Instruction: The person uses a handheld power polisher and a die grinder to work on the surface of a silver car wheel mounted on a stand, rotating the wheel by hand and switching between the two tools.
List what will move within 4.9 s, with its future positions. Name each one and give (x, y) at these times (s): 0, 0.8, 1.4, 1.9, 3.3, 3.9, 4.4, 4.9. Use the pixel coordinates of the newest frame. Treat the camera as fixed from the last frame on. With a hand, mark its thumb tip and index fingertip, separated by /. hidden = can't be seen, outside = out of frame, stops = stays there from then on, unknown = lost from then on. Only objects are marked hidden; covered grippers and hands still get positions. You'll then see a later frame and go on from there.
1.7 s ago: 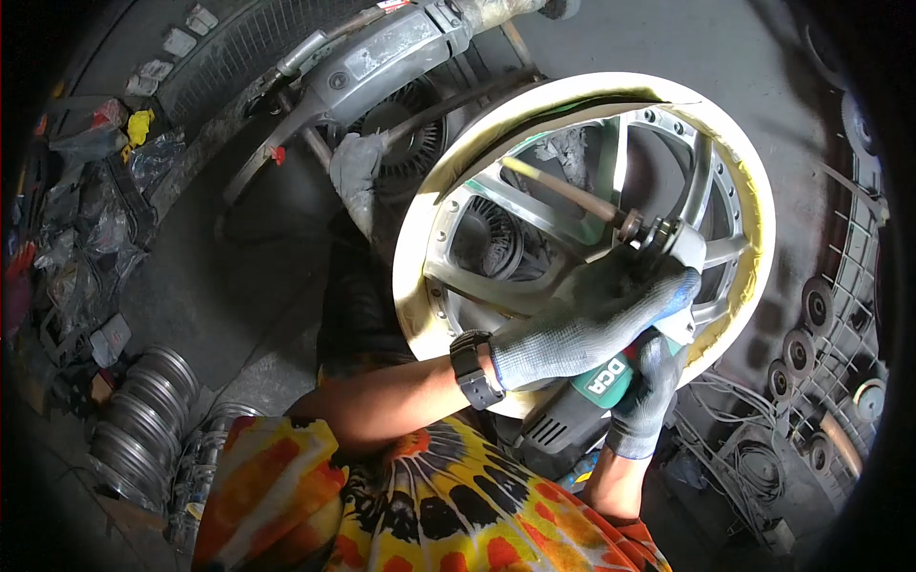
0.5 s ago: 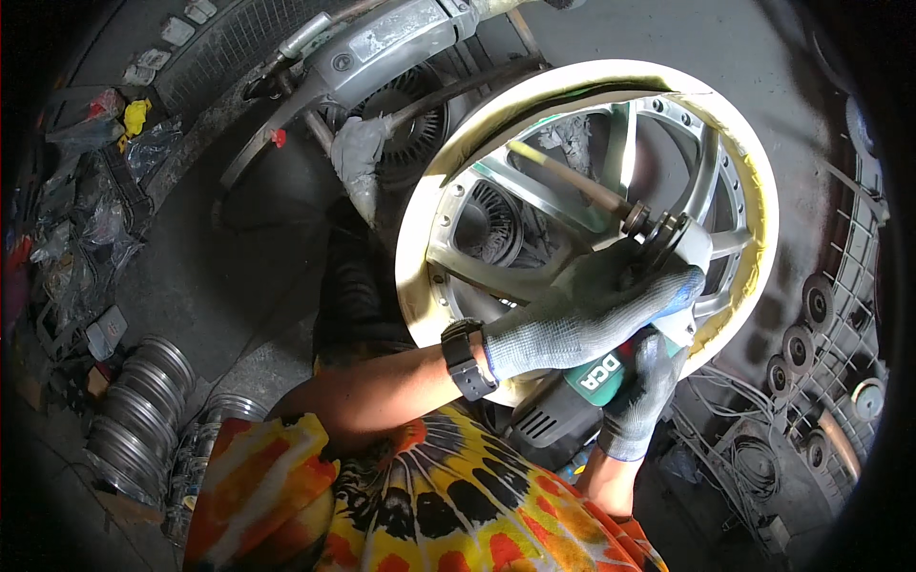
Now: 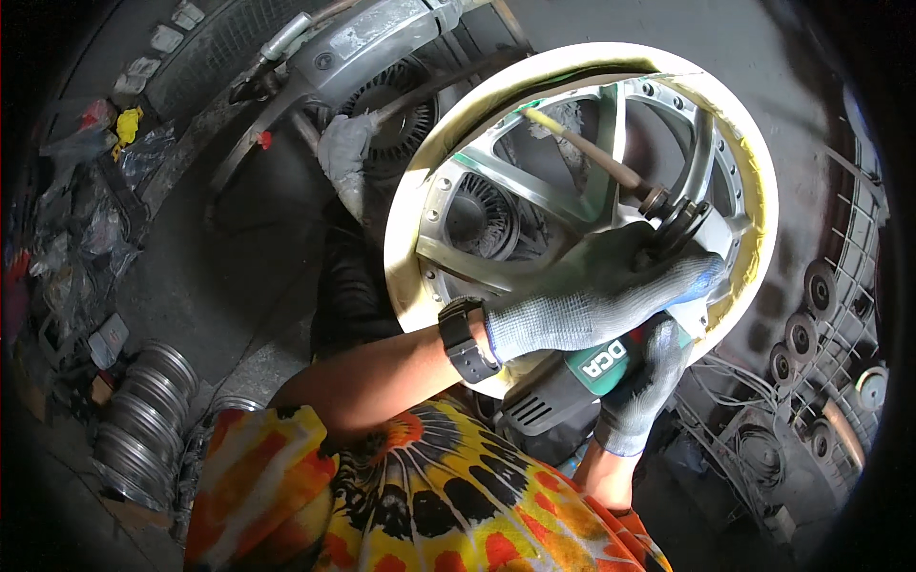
green and grey DCA power polisher: (623, 329) (614, 340) (621, 327) (592, 343) (602, 348) (628, 339) (622, 355) (549, 382)
left hand: (699, 275)/(695, 252) (686, 294)/(684, 260) (708, 288)/(698, 287) (661, 305)/(668, 282) (666, 295)/(665, 277) (675, 289)/(670, 249) (654, 329)/(658, 293) unknown
right hand: (662, 324)/(659, 283) (637, 332)/(653, 290) (648, 337)/(644, 297) (616, 342)/(632, 308) (619, 339)/(657, 287) (662, 320)/(649, 280) (590, 387)/(670, 298) (511, 452)/(581, 330)

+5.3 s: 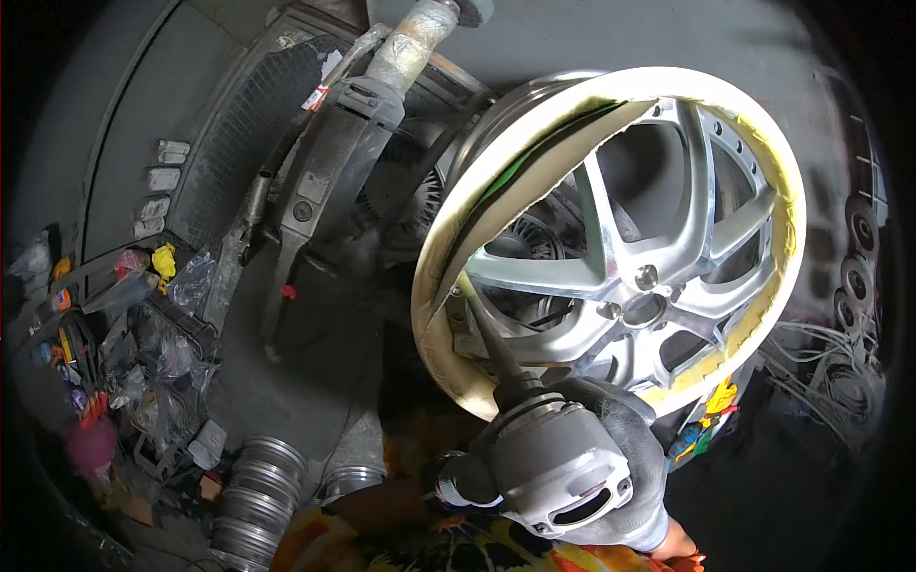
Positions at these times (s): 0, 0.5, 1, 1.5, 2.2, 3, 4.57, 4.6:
green and grey DCA power polisher: (555, 460) (583, 454) (585, 452) (604, 451) (593, 445) (600, 454) (668, 534) (676, 537)
right hand: (533, 514)/(573, 405) (552, 524)/(574, 412) (542, 505)/(587, 388) (561, 494)/(612, 399) (558, 504)/(611, 381) (555, 505)/(604, 396) (667, 531)/(664, 519) (677, 537)/(674, 524)

